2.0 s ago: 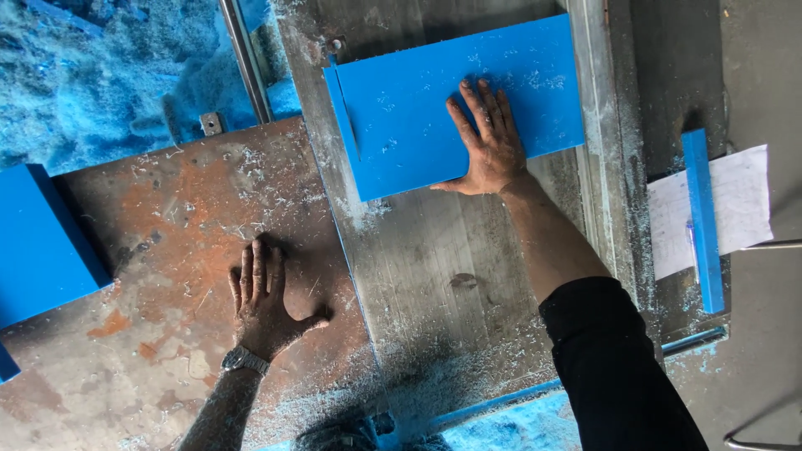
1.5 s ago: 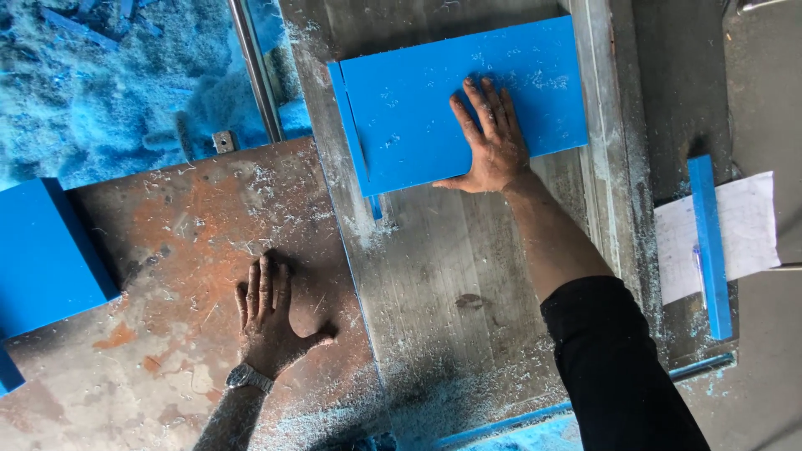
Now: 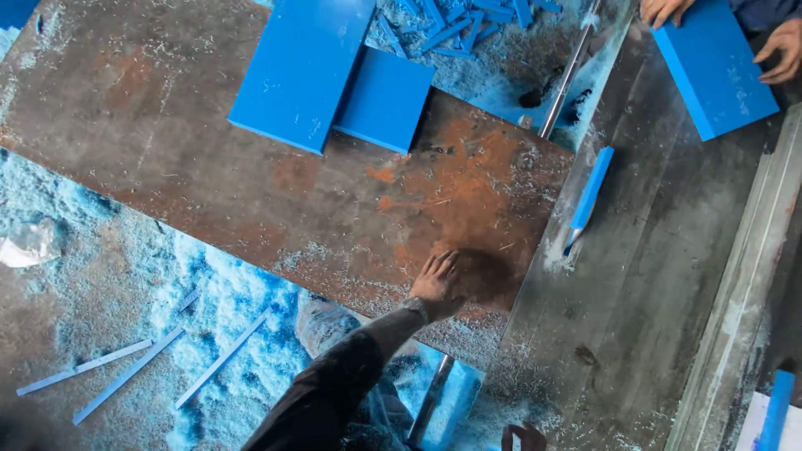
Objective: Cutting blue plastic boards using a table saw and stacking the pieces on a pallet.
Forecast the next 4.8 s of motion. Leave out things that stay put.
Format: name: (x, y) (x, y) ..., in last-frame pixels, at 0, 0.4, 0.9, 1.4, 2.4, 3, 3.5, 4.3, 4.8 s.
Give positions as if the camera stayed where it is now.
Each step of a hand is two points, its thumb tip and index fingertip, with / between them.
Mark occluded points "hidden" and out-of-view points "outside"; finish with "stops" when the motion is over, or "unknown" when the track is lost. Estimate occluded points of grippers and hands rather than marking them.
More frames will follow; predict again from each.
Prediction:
blue plastic board flecked with shavings: (712, 60) (712, 60) (712, 60) (712, 60) (712, 60) (712, 60) (333, 62) (313, 97) (284, 151)
blue rectangular plastic board: (302, 60) (302, 60) (302, 60) (302, 60) (302, 60) (302, 60) (302, 60) (274, 50) (244, 108)
blue rectangular plastic board: (381, 98) (381, 98) (381, 98) (381, 98) (381, 98) (381, 98) (381, 98) (381, 98) (368, 120)
rusty metal sliding saw table: (269, 169) (248, 139) stops
left hand: (463, 298)/(464, 261) (289, 247)/(249, 206) (277, 236)/(238, 195) (266, 235)/(234, 194) (220, 116)/(227, 129) (226, 89)/(223, 101) (269, 39)/(266, 45) (334, 131)/(319, 154) (265, 163)/(275, 191)
right hand: (502, 424)/(505, 424) (400, 333)/(409, 344) (329, 293)/(337, 300) (348, 363)/(347, 383) (349, 289)/(360, 308) (383, 218)/(387, 230) (388, 106)/(416, 117) (320, 50)/(348, 41) (300, 107)/(335, 114)

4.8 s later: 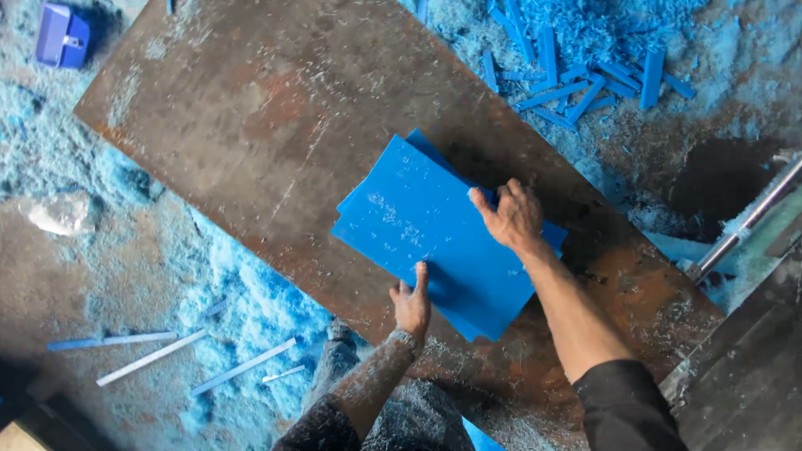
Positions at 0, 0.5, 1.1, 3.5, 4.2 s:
blue plastic board flecked with shavings: (439, 236) (362, 303) (371, 304) outside outside
blue rectangular plastic board: (432, 213) (326, 309) (338, 318) hidden hidden
blue rectangular plastic board: (549, 238) (445, 289) (436, 292) hidden hidden
left hand: (426, 261)/(414, 270) (309, 335)/(320, 331) (299, 287)/(293, 277) outside outside
right hand: (472, 194)/(500, 199) (382, 262)/(406, 250) (469, 305)/(480, 302) (44, 403)/(20, 400) outside

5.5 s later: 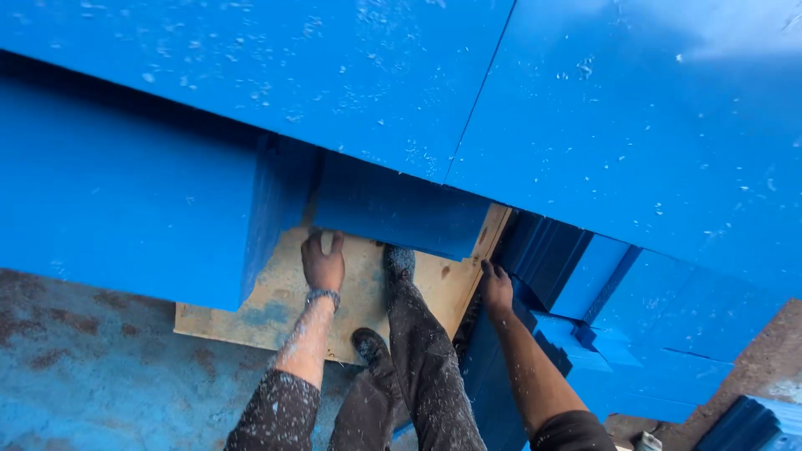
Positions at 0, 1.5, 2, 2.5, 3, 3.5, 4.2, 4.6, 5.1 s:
left hand: (341, 233)/(329, 234) outside outside unknown
right hand: (483, 262)/(483, 266) (307, 341)/(332, 327) unknown

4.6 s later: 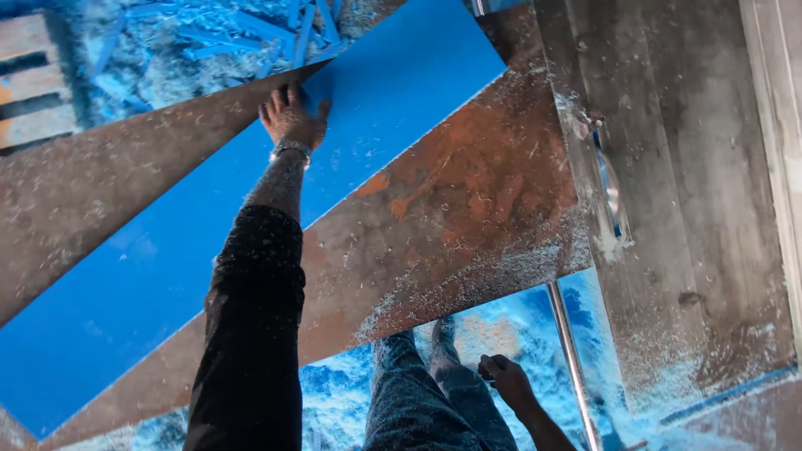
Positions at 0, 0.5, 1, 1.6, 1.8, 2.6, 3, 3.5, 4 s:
long blue plastic board: (244, 207) (254, 249) (294, 369) (316, 434) (310, 440) (434, 381) (471, 346) (418, 330) (505, 331)
rusty metal sliding saw table: (269, 225) (269, 225) (296, 281) (312, 334) (336, 334) stops
left hand: (326, 104)/(288, 82) (372, 172)/(333, 149) (442, 304)/(411, 272) (449, 386)/(427, 351) (363, 381)/(334, 373) (473, 315)/(452, 320) (535, 284)/(510, 286) (418, 361)/(396, 357) (301, 414)/(272, 424)
right hand: (487, 358)/(481, 373) (485, 383)/(478, 397) (487, 391)/(480, 401) (480, 432)/(474, 414) (495, 424)/outside (597, 350)/(576, 367) (738, 290)/(733, 298) (744, 354)/(733, 390) (748, 310)/(735, 306)

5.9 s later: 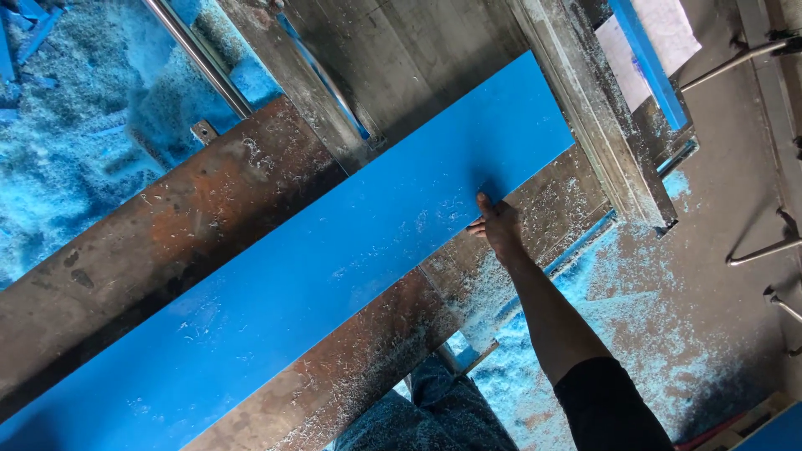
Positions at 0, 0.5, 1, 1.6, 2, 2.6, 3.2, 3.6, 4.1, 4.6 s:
long blue plastic board: (288, 276) (298, 270) (297, 272) (319, 260) (310, 271) (308, 271) (315, 265) (313, 265) (317, 264) (319, 262)
rusty metal sliding saw table: (188, 326) (188, 326) (188, 326) (188, 326) (188, 326) (188, 326) (165, 397) (183, 368) (177, 384) (173, 383)
right hand: (479, 191)/(478, 209) (488, 180)/(486, 197) (486, 174)/(484, 191) (488, 181)/(483, 195) (482, 193)/(503, 175) (489, 196)/(485, 142) (490, 190)/(496, 127) stops

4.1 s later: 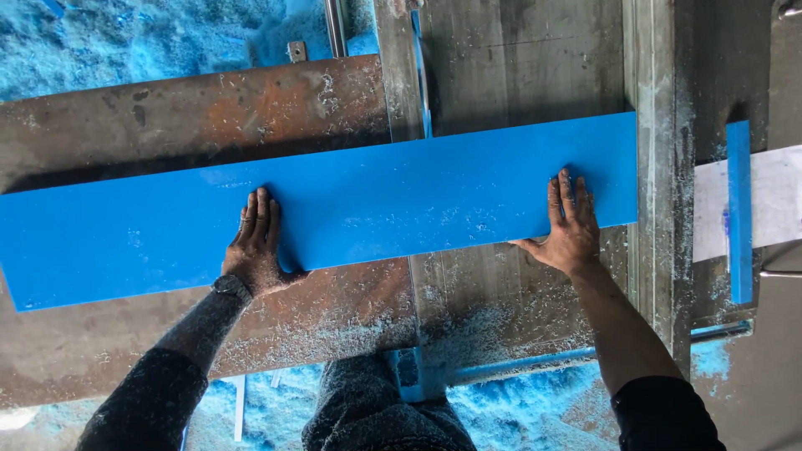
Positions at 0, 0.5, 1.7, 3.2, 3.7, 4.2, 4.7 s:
long blue plastic board: (320, 209) (322, 208) (329, 207) (338, 199) (330, 205) (336, 200) (255, 209)
short blue plastic board piece: hidden hidden hidden hidden hidden (537, 174) (526, 150)
rusty metal sliding saw table: (150, 238) (148, 235) (159, 230) (186, 219) (159, 231) (165, 232) (183, 215)
right hand: (513, 236)/(548, 182) (514, 235)/(549, 181) (513, 232)/(550, 180) (508, 229)/(551, 176) (514, 231)/(553, 177) (511, 229)/(552, 175) (513, 202)/(542, 150)

